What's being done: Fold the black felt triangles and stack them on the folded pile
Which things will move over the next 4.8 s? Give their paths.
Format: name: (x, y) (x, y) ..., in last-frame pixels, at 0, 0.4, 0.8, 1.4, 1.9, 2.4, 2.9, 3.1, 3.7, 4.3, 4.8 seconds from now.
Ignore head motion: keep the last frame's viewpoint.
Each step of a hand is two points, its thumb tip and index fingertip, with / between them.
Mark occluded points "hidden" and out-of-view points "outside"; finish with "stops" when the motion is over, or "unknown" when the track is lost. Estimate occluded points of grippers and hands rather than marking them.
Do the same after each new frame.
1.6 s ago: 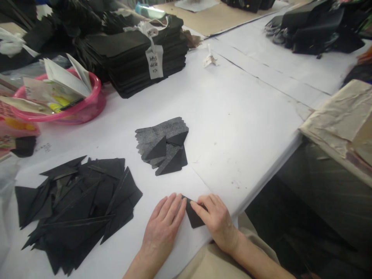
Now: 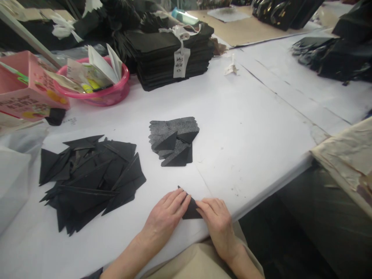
black felt triangle: (190, 208) (191, 208) (191, 208) (186, 198) (185, 197) stops
left hand: (182, 207)/(190, 197) (183, 209)/(191, 200) (187, 211)/(194, 202) (186, 204)/(192, 196) (188, 208)/(193, 198) (191, 208)/(196, 201) (193, 211)/(198, 203) (193, 212)/(199, 204) (195, 213)/(201, 205) stops
right hand: (201, 208)/(196, 203) (205, 213)/(198, 206) (206, 214)/(198, 207) (201, 207)/(195, 203) (205, 211)/(198, 206) (206, 212)/(202, 207) (208, 213)/(203, 208) (208, 213)/(203, 209) (210, 213)/(205, 209) (211, 214)/(204, 209) (217, 216)/(206, 210)

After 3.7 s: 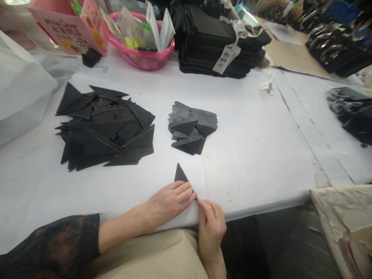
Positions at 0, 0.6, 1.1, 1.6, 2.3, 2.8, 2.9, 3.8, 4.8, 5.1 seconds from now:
black felt triangle: (183, 179) (182, 179) (183, 180) (186, 185) (184, 185) (164, 175) (142, 146) hidden hidden hidden
black felt triangle: (186, 128) (186, 128) (186, 128) (186, 128) (186, 128) (186, 128) (186, 128) (186, 123) (190, 184) (190, 185)
left hand: (190, 200)/(197, 196) (189, 200)/(196, 196) (188, 202)/(196, 196) (181, 191)/(191, 187) (178, 186)/(186, 172) (158, 171)/(152, 175) (132, 147)/(133, 141) (185, 153)/(188, 144) (182, 176)/(180, 179) (182, 176)/(180, 179)
right hand: (202, 206)/(199, 200) (202, 207)/(197, 200) (207, 211)/(199, 201) (199, 206)/(195, 195) (191, 191)/(195, 194) (196, 178)/(193, 182) (202, 166)/(198, 168) (189, 120)/(192, 124) (193, 186)/(197, 179) (190, 183)/(193, 180)

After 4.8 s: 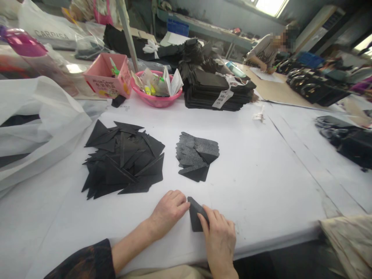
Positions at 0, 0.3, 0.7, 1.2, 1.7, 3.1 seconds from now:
left hand: (189, 205)/(187, 209) (189, 205)/(187, 208) (188, 204)/(194, 198) (188, 205)/(192, 201) stops
right hand: (201, 216)/(204, 208) (197, 213)/(200, 209) (200, 213)/(196, 203) stops

